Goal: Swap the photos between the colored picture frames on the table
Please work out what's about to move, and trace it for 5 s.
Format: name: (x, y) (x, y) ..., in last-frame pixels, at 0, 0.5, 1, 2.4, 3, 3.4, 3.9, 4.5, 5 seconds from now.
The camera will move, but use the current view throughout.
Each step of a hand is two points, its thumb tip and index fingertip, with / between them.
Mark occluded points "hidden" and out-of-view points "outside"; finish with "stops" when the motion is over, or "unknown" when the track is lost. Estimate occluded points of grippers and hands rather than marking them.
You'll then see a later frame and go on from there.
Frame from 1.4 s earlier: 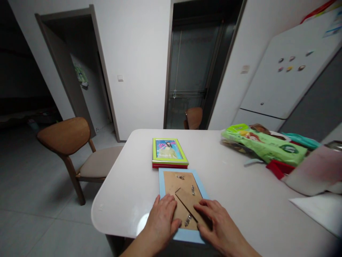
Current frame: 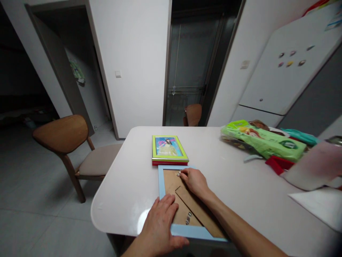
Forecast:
light blue picture frame: (184, 197) (184, 197) (184, 197) (184, 197) (184, 197) (196, 189) (246, 183) (258, 188) (243, 185)
brown backing board with stand: (183, 196) (183, 196) (183, 196) (183, 196) (183, 196) (195, 188) (231, 176) hidden hidden
left hand: (188, 249)/(178, 206) (187, 250)/(179, 206) (188, 250)/(179, 207) (180, 244)/(171, 196) (182, 243)/(179, 221) (203, 233)/(197, 223) (273, 240)/(259, 228) (245, 209)/(239, 196) (195, 182)/(190, 176)
right hand: (181, 173)/(179, 176) (176, 171)/(174, 172) (176, 167)/(176, 169) (186, 204)/(181, 206) (198, 231)/(187, 216) (235, 204)/(221, 195) (244, 201)/(230, 199) (277, 187)/(267, 178) (242, 174)/(238, 168)

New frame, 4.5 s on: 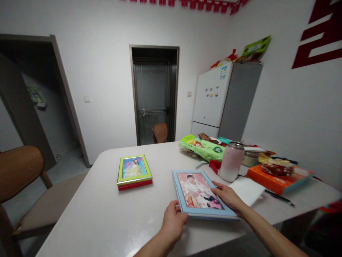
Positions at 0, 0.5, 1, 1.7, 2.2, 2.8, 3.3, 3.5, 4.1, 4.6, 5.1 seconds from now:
lime green picture frame: (134, 169) (134, 169) (129, 175) (139, 224) (127, 228) (109, 228) stops
brown backing board with stand: hidden hidden hidden (150, 221) (139, 226) (138, 226) stops
left hand: (188, 213)/(185, 202) (154, 199)/(151, 194) (127, 188)/(127, 190) outside/(171, 237) outside/(164, 248) (118, 236)/(119, 212) (116, 238)/(119, 212) (117, 238)/(119, 212) (116, 238)/(119, 212) (116, 239)/(119, 212) (121, 230)/(120, 209)
right hand: (211, 187)/(206, 181) (190, 181)/(188, 177) (138, 192)/(135, 189) (162, 205)/(157, 200) (158, 217)/(156, 204) (150, 208)/(148, 206) (133, 201)/(133, 201) (133, 200)/(132, 201) (121, 222)/(119, 221) (135, 253)/(132, 255) (142, 231)/(137, 221)

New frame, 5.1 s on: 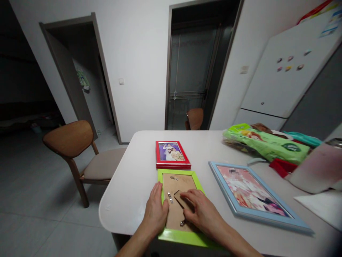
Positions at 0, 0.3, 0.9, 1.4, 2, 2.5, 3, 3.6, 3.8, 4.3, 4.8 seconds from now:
lime green picture frame: (183, 203) (183, 203) (183, 203) (183, 203) (193, 200) (195, 203) (194, 200) stops
brown backing board with stand: (182, 201) (179, 194) (146, 196) (147, 198) (143, 197) stops
photo of woman in yellow dress with beige paper back: hidden hidden (189, 202) (189, 202) (181, 182) (164, 196) (165, 196) (165, 178) (177, 186) (199, 198) (192, 196)
left hand: (164, 201)/(162, 183) (168, 187)/(168, 186) (136, 188)/(133, 184) (137, 191)/(135, 181) (186, 206)/(191, 182) (147, 206)/(147, 189) (149, 208)/(150, 193) (163, 193)/(165, 179) (168, 188)/(170, 180) (185, 228)/(181, 202) (187, 231)/(183, 206)
right hand: (187, 209)/(180, 198) (183, 202)/(179, 193) (202, 195)/(200, 182) (207, 194)/(206, 178) (201, 185)/(206, 173) (208, 189)/(207, 179) (194, 188)/(192, 178) (177, 177)/(173, 175) (187, 183)/(182, 180) (207, 186)/(202, 177) (199, 185)/(202, 186)

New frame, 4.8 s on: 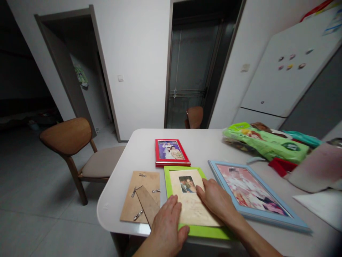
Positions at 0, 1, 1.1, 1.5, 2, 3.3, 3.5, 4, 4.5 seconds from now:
brown backing board with stand: (142, 196) (150, 190) (162, 189) (190, 195) (186, 193) stops
left hand: (186, 231)/(183, 205) (147, 217)/(144, 192) (159, 218)/(155, 191) (191, 226)/(186, 202) (190, 230)/(184, 203) (188, 229)/(183, 217) (191, 229)/(182, 220) (186, 232)/(179, 223) (184, 238)/(179, 224)
right hand: (199, 184)/(202, 185) (164, 208)/(156, 188) (177, 206)/(169, 187) (209, 213)/(198, 200) (204, 194)/(199, 191) (175, 193)/(174, 194) (174, 194)/(172, 194) (194, 214)/(189, 213) (202, 223)/(189, 224)

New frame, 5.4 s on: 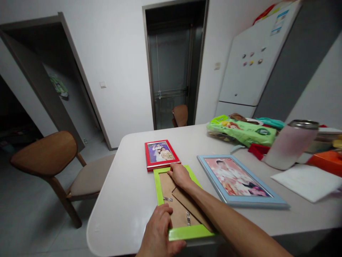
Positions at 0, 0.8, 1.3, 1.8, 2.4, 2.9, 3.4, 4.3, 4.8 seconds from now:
lime green picture frame: (181, 199) (204, 187) (239, 170) (233, 175) (235, 178) stops
photo of woman in yellow dress with beige paper back: hidden (204, 182) (240, 169) (231, 173) (234, 177) stops
red picture frame: (161, 153) (161, 153) (161, 153) (161, 153) (161, 163) (185, 188) (179, 206) (176, 204) (176, 204)
dark tan backing board with stand: hidden hidden hidden hidden hidden (184, 190) (178, 205) (173, 203) (173, 203)
purple wedding photo: (161, 152) (161, 152) (161, 152) (161, 152) (161, 162) hidden hidden hidden hidden
right hand: (169, 170)/(170, 171) (202, 190)/(193, 189) (248, 162)/(244, 156) (234, 162)/(230, 158) (165, 180)/(163, 176) (200, 170)/(193, 162) (194, 197)/(188, 184) (174, 193)/(170, 191) (164, 183)/(165, 184)

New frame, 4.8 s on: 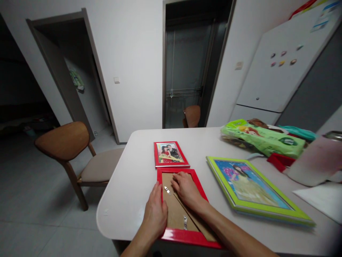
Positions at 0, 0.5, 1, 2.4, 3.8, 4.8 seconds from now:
dark tan backing board with stand: (182, 202) (182, 202) (182, 202) (142, 196) (132, 195) (132, 195)
purple wedding photo: hidden hidden hidden (184, 198) (162, 197) (161, 193)
left hand: (163, 201)/(162, 184) (163, 197)/(162, 181) (164, 198)/(162, 181) (130, 188)/(129, 190) (142, 207)/(141, 194) (164, 224)/(165, 196)
right hand: (172, 181)/(172, 182) (178, 183)/(174, 177) (184, 213)/(179, 207) (200, 192)/(198, 182) (204, 188)/(201, 179) (170, 191)/(163, 182)

